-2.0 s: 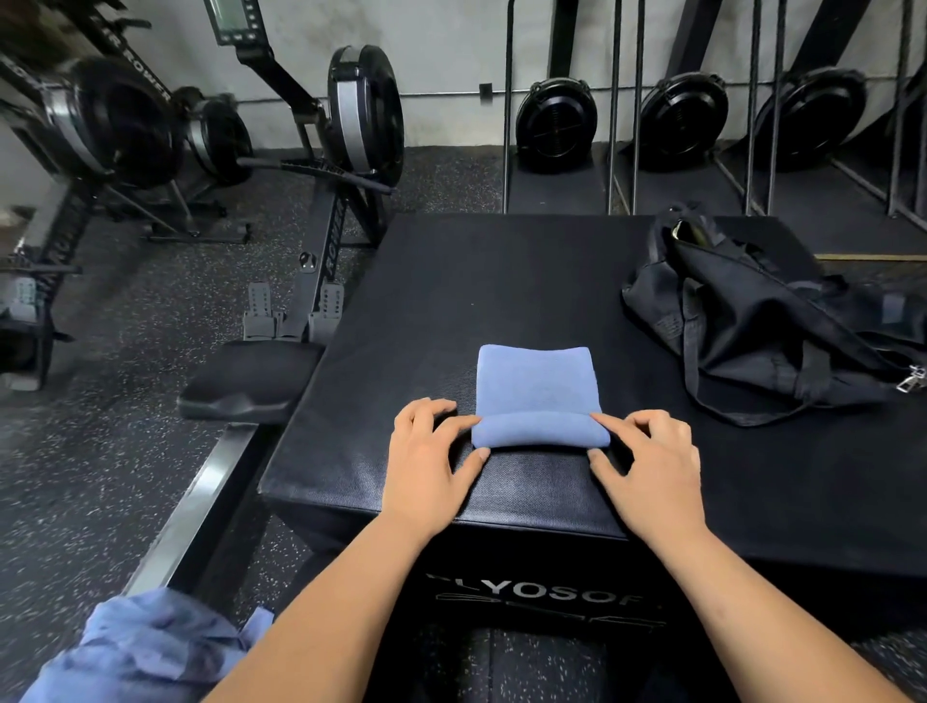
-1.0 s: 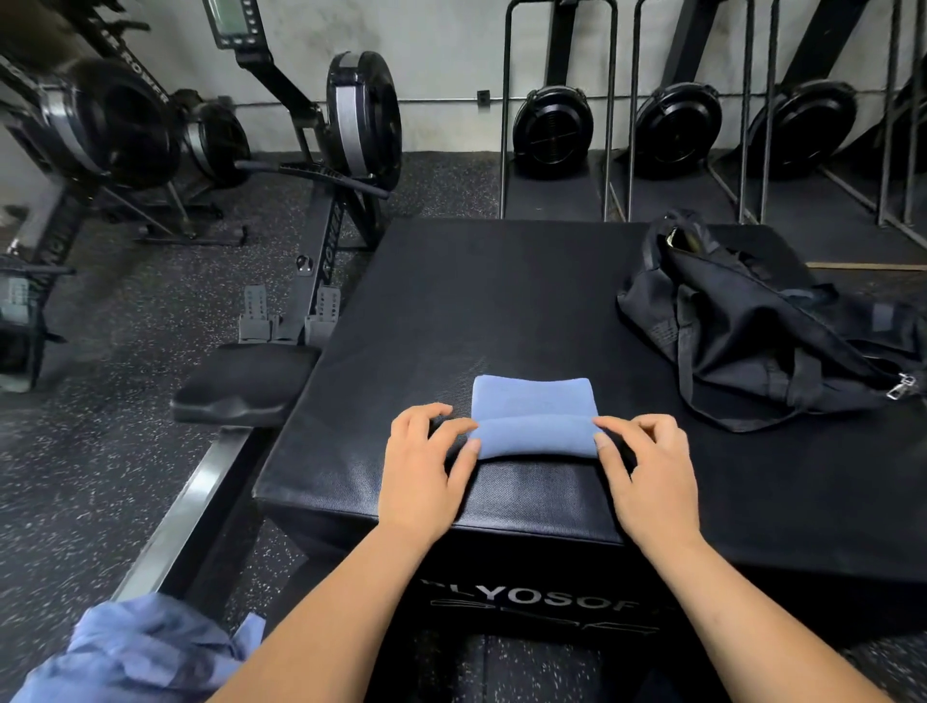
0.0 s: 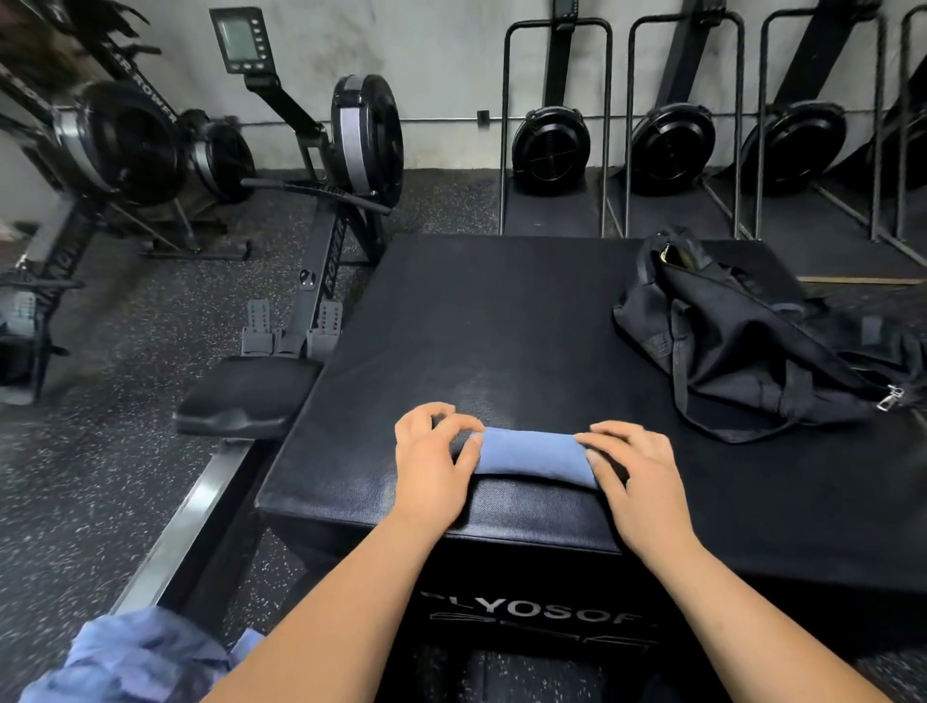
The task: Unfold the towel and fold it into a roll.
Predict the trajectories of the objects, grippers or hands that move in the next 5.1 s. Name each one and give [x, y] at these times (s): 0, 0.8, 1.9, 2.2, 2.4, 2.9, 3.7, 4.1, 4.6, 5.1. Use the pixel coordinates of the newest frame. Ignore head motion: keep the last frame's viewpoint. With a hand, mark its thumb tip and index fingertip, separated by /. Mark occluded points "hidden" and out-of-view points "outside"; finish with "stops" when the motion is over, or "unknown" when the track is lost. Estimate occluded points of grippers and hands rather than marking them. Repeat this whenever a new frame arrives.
light blue towel: [533, 455] [534, 459] [670, 379] [741, 339] [757, 312] [719, 341] [468, 272] [420, 280] [422, 277] [412, 278]
left hand: [476, 437]/[480, 429] [521, 443]/[477, 418] [672, 365]/[639, 325] [662, 347]/[668, 303] [656, 334]/[669, 288] [644, 343]/[662, 300] [427, 305]/[420, 272] [396, 317]/[384, 294] stops
right hand: [594, 456]/[581, 441] [549, 472]/[551, 449] [689, 395]/[719, 324] [746, 343]/[778, 281] [762, 315]/[784, 259] [726, 342]/[743, 296] [474, 268]/[470, 246] [426, 269]/[429, 257] [412, 280]/[435, 282] [420, 277]/[417, 263]

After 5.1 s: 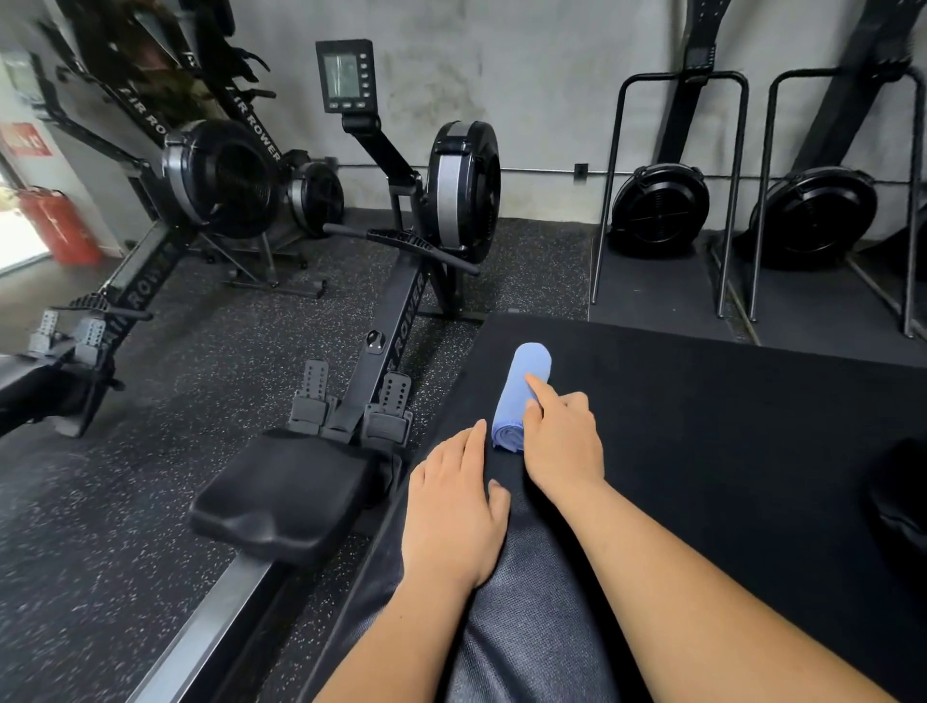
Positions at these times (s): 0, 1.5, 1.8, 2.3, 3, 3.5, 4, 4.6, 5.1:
left hand: [492, 480]/[478, 423] outside outside outside outside outside unknown
right hand: [535, 400]/[530, 374] outside outside outside outside outside outside outside outside

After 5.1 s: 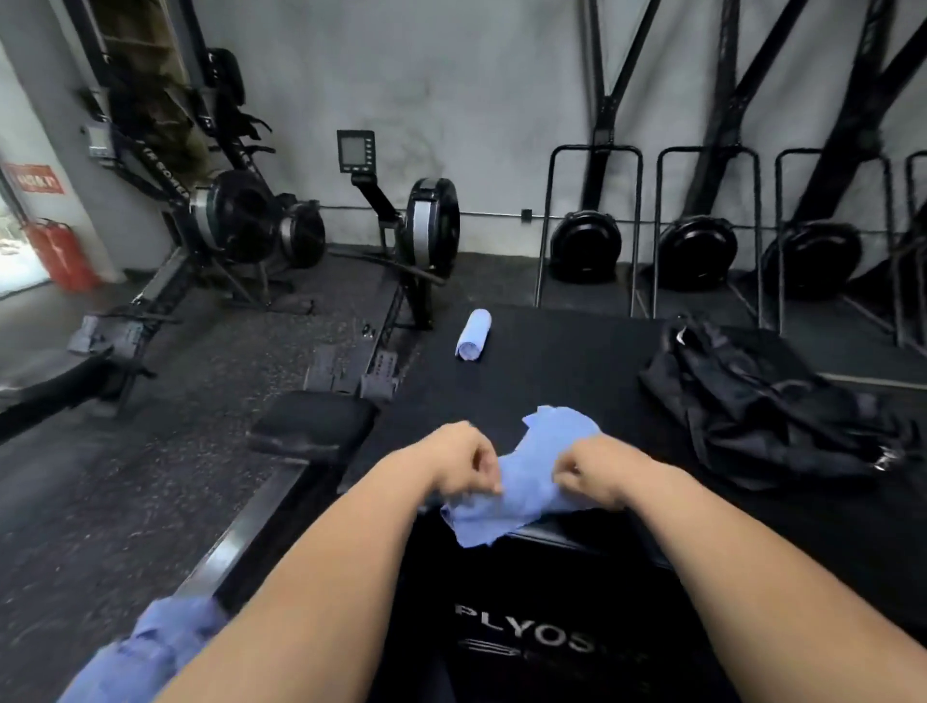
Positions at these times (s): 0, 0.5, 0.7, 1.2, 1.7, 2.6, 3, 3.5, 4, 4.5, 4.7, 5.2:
light blue towel: [524, 478] [551, 483] [550, 503] [554, 506] [553, 501] [564, 492] [574, 491] [574, 489] [569, 491] [560, 490] [568, 466] [563, 455]
left hand: [495, 488]/[488, 483] [524, 464]/[527, 470] [530, 450]/[531, 458] [550, 467]/[551, 445] [522, 437]/[518, 425] [544, 433]/[542, 410] [572, 461]/[568, 453] [568, 440]/[571, 424] [542, 452]/[559, 440] [516, 448]/[536, 436] [486, 425]/[497, 409] [511, 453]/[526, 445]
right hand: [563, 475]/[569, 486] [586, 464]/[594, 486] [606, 462]/[612, 465] [612, 476]/[615, 441] [634, 457]/[629, 446] [629, 456]/[619, 440] [651, 452]/[640, 436] [607, 465]/[603, 451] [620, 466]/[606, 457] [641, 457]/[618, 440] [663, 429]/[654, 400] [603, 458]/[597, 437]

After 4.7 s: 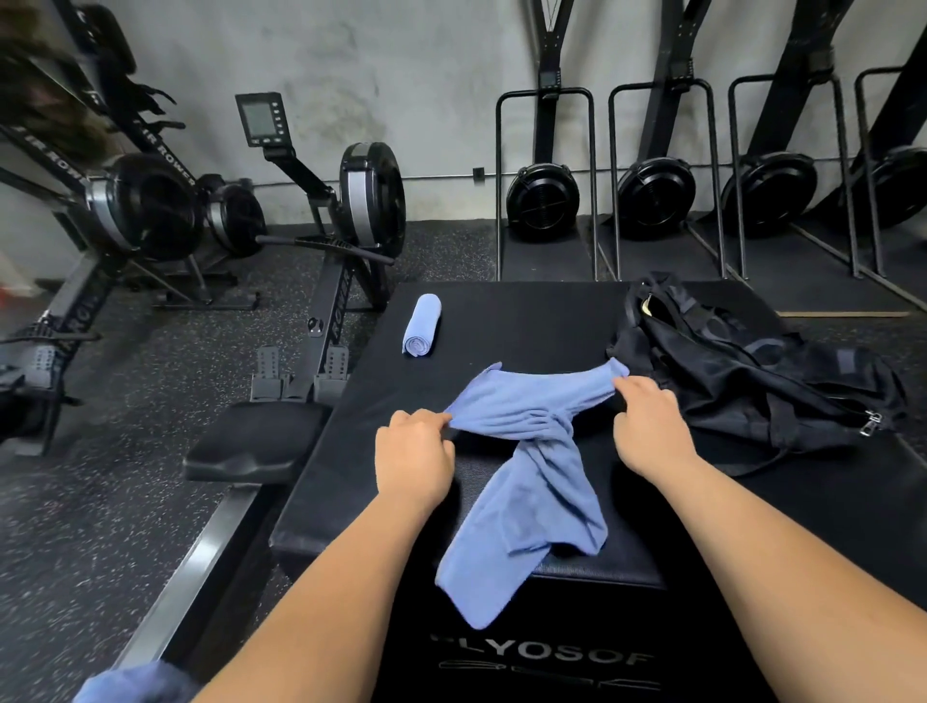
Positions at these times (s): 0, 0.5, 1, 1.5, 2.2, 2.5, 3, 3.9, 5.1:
light blue towel: [532, 475] [524, 465] [523, 484] [526, 487] [524, 487] [529, 446] [549, 389] [529, 485] [516, 517]
left hand: [434, 441]/[446, 418] [465, 472]/[482, 457] [475, 451]/[488, 442] [474, 406]/[484, 379] [471, 397]/[473, 403] [439, 353]/[438, 356] [316, 270]/[306, 248] [278, 202]/[283, 150] [490, 464]/[458, 422]
right hand: [633, 421]/[621, 386] [569, 462]/[561, 437] [576, 438]/[561, 431] [591, 419]/[586, 425] [603, 415]/[596, 408] [639, 368]/[624, 362] [721, 232]/[692, 220] [796, 97]/[749, 78] [535, 457]/[572, 424]

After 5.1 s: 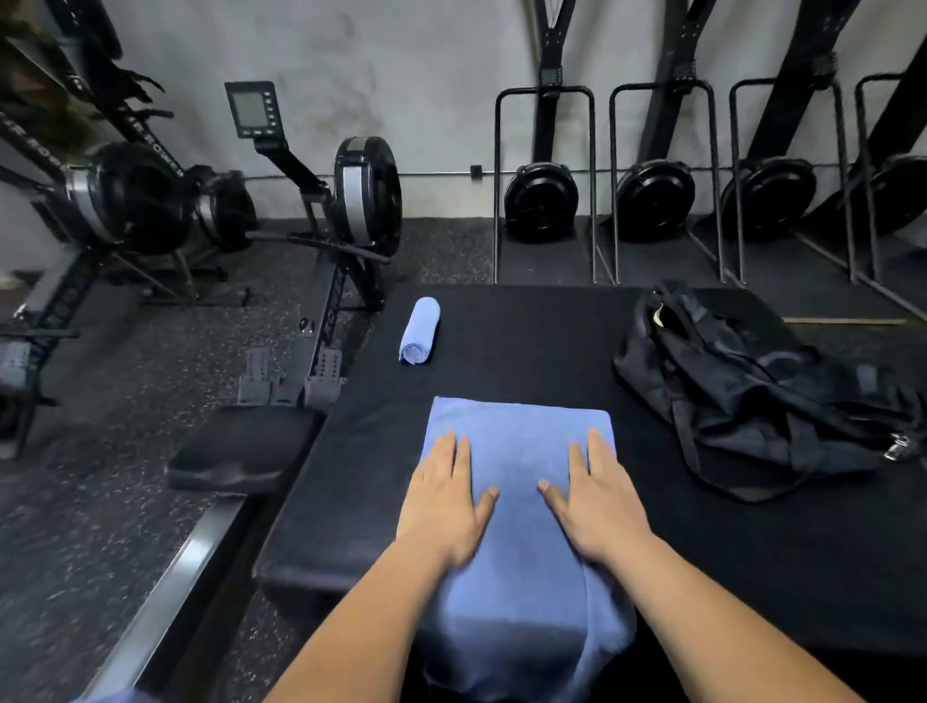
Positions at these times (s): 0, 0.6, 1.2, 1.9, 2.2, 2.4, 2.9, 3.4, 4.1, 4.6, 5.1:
light blue towel: [521, 544] [526, 510] [523, 530] [526, 557] [525, 552] [527, 541] [533, 530] [530, 519] [533, 511] stops
left hand: [494, 486]/[460, 439] [493, 432]/[462, 397] [496, 495]/[484, 469] [464, 589]/[451, 577] [460, 547]/[446, 543] [458, 521]/[445, 521] [467, 571]/[472, 555] [444, 492]/[437, 492] [439, 495]/[431, 497] [441, 593]/[433, 561] [445, 599]/[442, 570]
right hand: [542, 479]/[580, 442] [550, 426]/[574, 394] [566, 502]/[575, 470] [596, 609]/[619, 597] [600, 627]/[623, 590] [600, 574]/[625, 568] [601, 575]/[605, 551] [598, 502]/[613, 503] [613, 498]/[623, 499] [633, 601]/[632, 554] [634, 638]/[629, 579]

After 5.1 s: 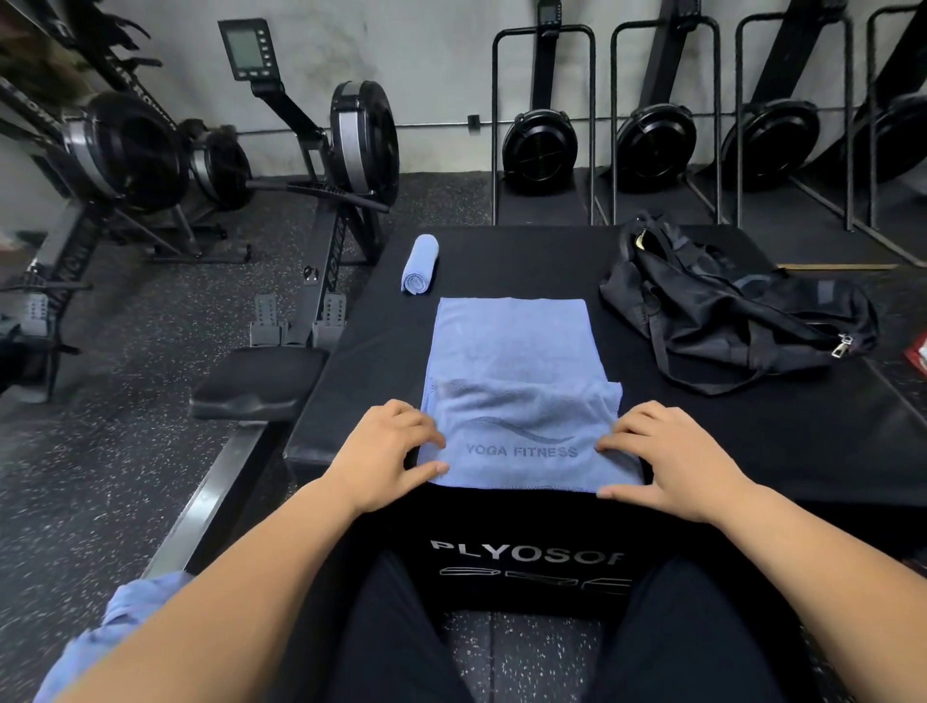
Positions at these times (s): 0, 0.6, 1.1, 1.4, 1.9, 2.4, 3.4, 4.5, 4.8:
light blue towel: [521, 393] [520, 381] [522, 364] [520, 361] [517, 359] [514, 365] [523, 407] stops
left hand: [446, 467]/[443, 448] [426, 436]/[427, 433] [429, 397]/[429, 387] [436, 392]/[434, 382] [423, 339]/[425, 345] [447, 369]/[444, 359] [431, 336]/[430, 339] [437, 324]/[440, 327] [444, 325]/[444, 322]
right hand: [602, 490]/[601, 451] [629, 441]/[623, 430] [616, 396]/[613, 382] [616, 387]/[617, 379] [610, 341]/[609, 345] [599, 367]/[595, 363] [607, 341]/[608, 342] [596, 326]/[595, 327] [595, 326]/[594, 319]

